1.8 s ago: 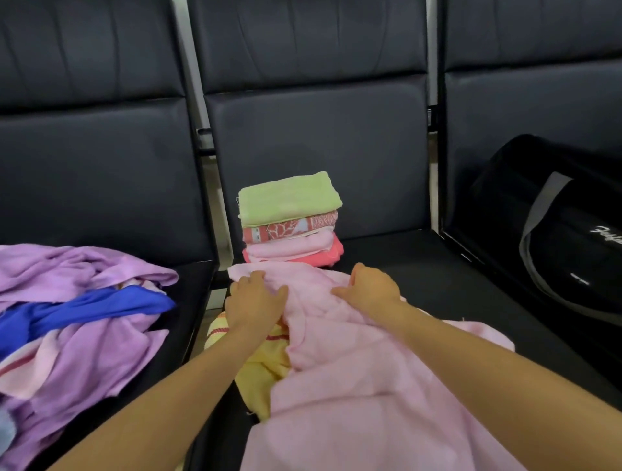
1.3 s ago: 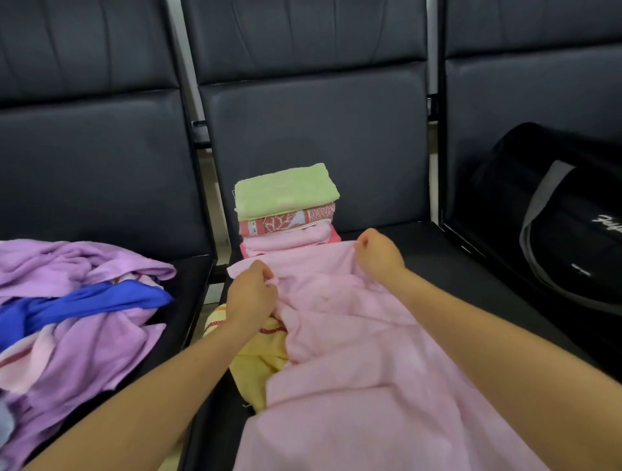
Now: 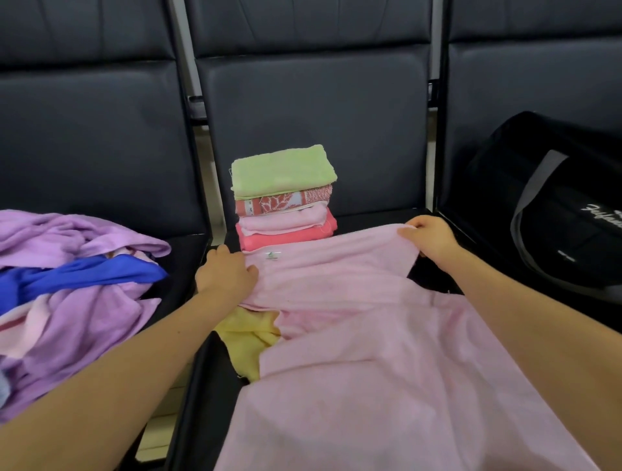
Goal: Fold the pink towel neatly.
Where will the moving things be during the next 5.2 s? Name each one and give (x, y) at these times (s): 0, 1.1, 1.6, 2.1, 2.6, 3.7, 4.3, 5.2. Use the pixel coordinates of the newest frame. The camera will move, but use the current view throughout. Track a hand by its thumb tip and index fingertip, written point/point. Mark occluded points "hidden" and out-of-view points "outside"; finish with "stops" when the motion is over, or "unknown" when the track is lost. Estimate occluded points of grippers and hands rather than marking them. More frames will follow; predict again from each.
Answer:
light pink towel: (374, 359) (378, 395) (349, 338) (351, 319) (350, 302) (335, 303) (342, 300) (338, 294)
left hand: (249, 260)/(239, 256) (363, 460)/(323, 452) (299, 307)/(298, 296) (344, 407)/(313, 384) (309, 361)/(317, 362) (263, 267)/(259, 277) (246, 285)/(250, 279) (262, 251)/(256, 248)
right hand: (402, 230)/(403, 234) (426, 465)/(434, 455) (364, 327)/(370, 324) (354, 376)/(366, 376) (385, 339)/(373, 350) (386, 305)/(387, 313) (418, 293)/(415, 309) (405, 246)/(407, 242)

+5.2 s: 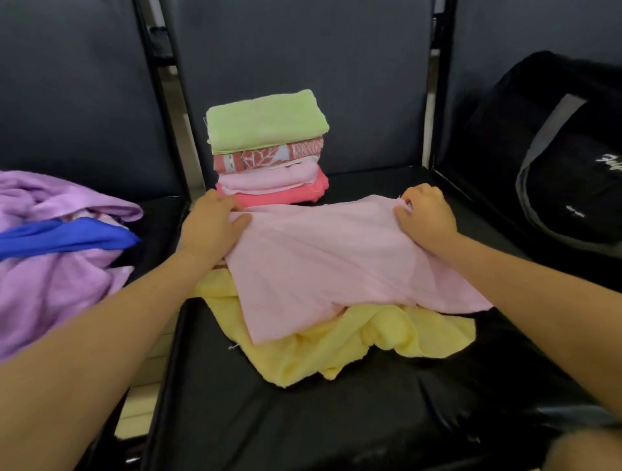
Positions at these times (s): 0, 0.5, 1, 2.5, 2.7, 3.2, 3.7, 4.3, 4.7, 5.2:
light pink towel: (330, 257) (333, 260) (337, 258) (329, 326) (329, 312) (317, 311) (331, 302) (324, 306) (326, 315) (314, 283)
left hand: (246, 212)/(240, 209) (239, 216)/(241, 212) (236, 203)/(246, 193) (225, 198)/(216, 215) (216, 190)/(208, 209) (220, 194)/(203, 190) (328, 310)/(339, 305) (383, 459)/(363, 377) (384, 447)/(353, 407) (345, 348)/(318, 316)
right hand: (401, 205)/(403, 201) (407, 214)/(403, 210) (419, 210)/(415, 210) (449, 196)/(437, 191) (432, 183)/(423, 183) (423, 220)/(422, 204) (449, 304)/(463, 313) (480, 329)/(464, 304) (452, 335)/(454, 308) (410, 319)/(428, 336)

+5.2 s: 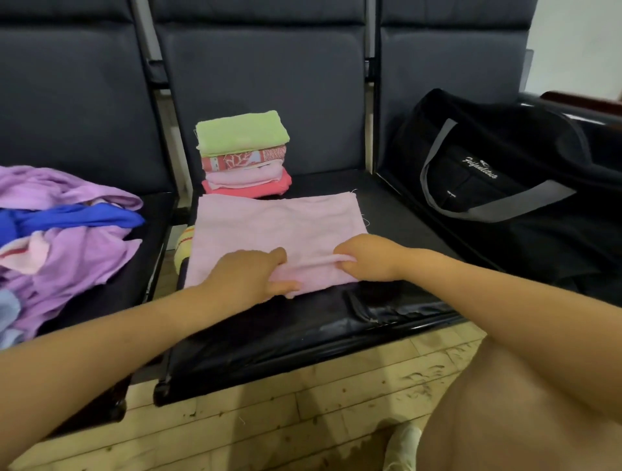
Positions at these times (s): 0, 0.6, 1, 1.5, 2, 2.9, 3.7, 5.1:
light pink towel: (277, 238) (288, 233) (293, 246) (288, 234) (284, 237) (284, 236) (254, 237) (248, 233)
left hand: (296, 275)/(280, 261) (193, 221)/(195, 232) (207, 225)/(210, 233) (196, 184)/(208, 185) (206, 197)/(208, 213) (218, 224)/(198, 224) (203, 229)/(202, 214) (231, 200)/(251, 214)
right hand: (340, 261)/(351, 270) (378, 198)/(371, 204) (368, 231)/(366, 240) (362, 192)/(359, 207) (356, 201)/(356, 211) (344, 224)/(357, 229) (267, 224)/(269, 232) (256, 200)/(245, 216)

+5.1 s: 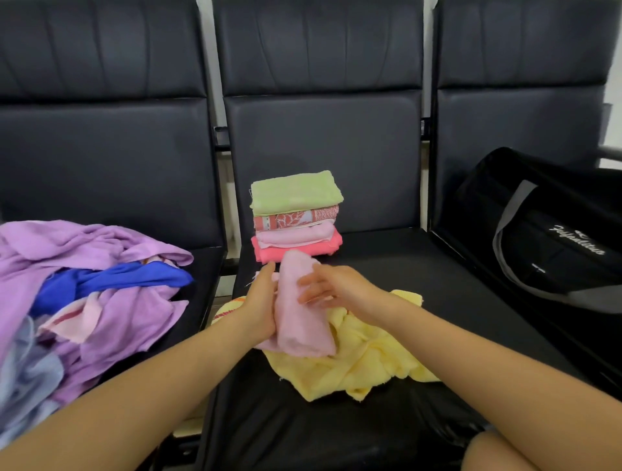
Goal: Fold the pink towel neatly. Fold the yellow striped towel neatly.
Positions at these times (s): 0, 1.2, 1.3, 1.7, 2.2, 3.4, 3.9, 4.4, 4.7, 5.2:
light pink towel: (299, 306) (298, 275) (300, 271) (270, 239) (298, 187) (297, 179) stops
yellow striped towel: (345, 354) (345, 354) (345, 354) (345, 354) (345, 354) (341, 344) (339, 353) (355, 351) (355, 339) (355, 322)
right hand: (310, 269)/(297, 286) (304, 259)/(296, 271) (312, 255)/(295, 262) (304, 250)/(287, 259) (320, 187)/(331, 171) (346, 299)/(351, 286) (346, 318)/(362, 326) (364, 298)/(365, 310) (404, 253)/(403, 262) (417, 245)/(418, 253)

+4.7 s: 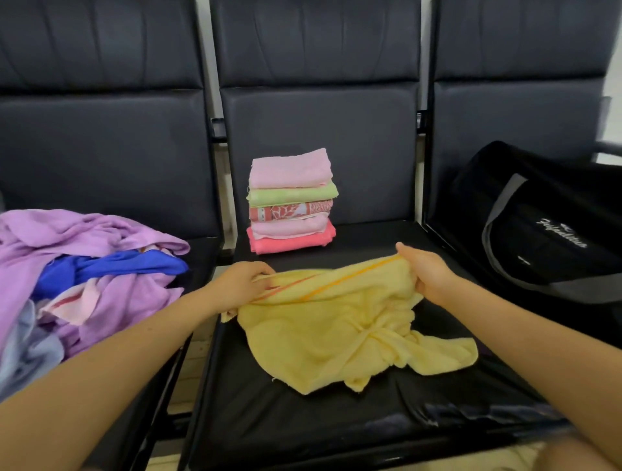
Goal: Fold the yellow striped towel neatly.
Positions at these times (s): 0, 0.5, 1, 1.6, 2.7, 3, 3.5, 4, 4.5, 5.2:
yellow striped towel: (340, 325) (342, 309) (342, 311) (344, 310) (331, 309) (331, 299) (337, 309) (332, 309) (338, 311) (341, 309)
left hand: (272, 279)/(276, 279) (262, 242)/(266, 252) (272, 251)/(270, 243) (359, 314)/(362, 329) (349, 376)/(341, 355) (313, 304)/(314, 310) (305, 297)/(306, 295) (295, 293)/(305, 301) (288, 259)/(287, 275) (291, 273)/(283, 291)
right hand: (392, 244)/(393, 254) (407, 237)/(408, 245) (399, 249)/(403, 243) (401, 304)/(402, 309) (360, 351)/(371, 338) (378, 279)/(376, 288) (380, 287)/(385, 287) (322, 327)/(342, 335) (370, 288)/(368, 302) (397, 300)/(411, 305)

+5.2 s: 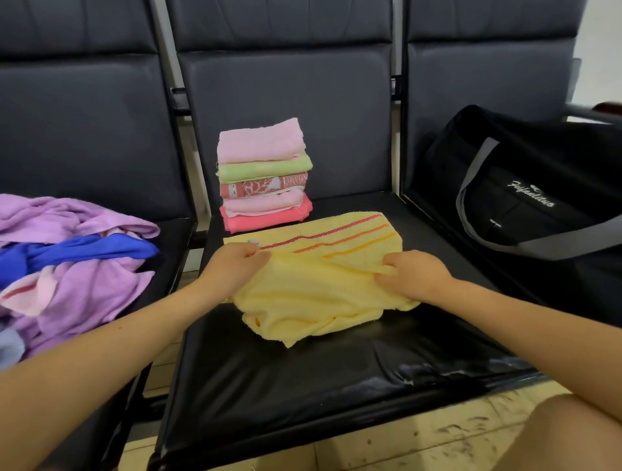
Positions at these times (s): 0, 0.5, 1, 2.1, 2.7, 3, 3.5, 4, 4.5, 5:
yellow striped towel: (316, 280) (317, 282) (319, 308) (318, 307) (296, 210) (281, 176) (319, 300) (316, 307) (309, 309) (305, 294)
left hand: (266, 248)/(259, 268) (271, 269)/(273, 285) (255, 264)/(250, 282) (231, 266)/(220, 268) (196, 140)/(209, 147) (141, 55)/(160, 79) (205, 182)/(212, 198) (212, 233)/(214, 240) (224, 250)/(222, 247) (244, 348)/(191, 363)
right hand: (375, 269)/(388, 274) (378, 265)/(394, 280) (375, 252)/(381, 271) (379, 247)/(385, 253) (381, 114)/(375, 121) (372, 57)/(367, 79) (387, 170)/(390, 175) (369, 223)/(369, 226) (331, 243)/(329, 239) (271, 343)/(272, 348)

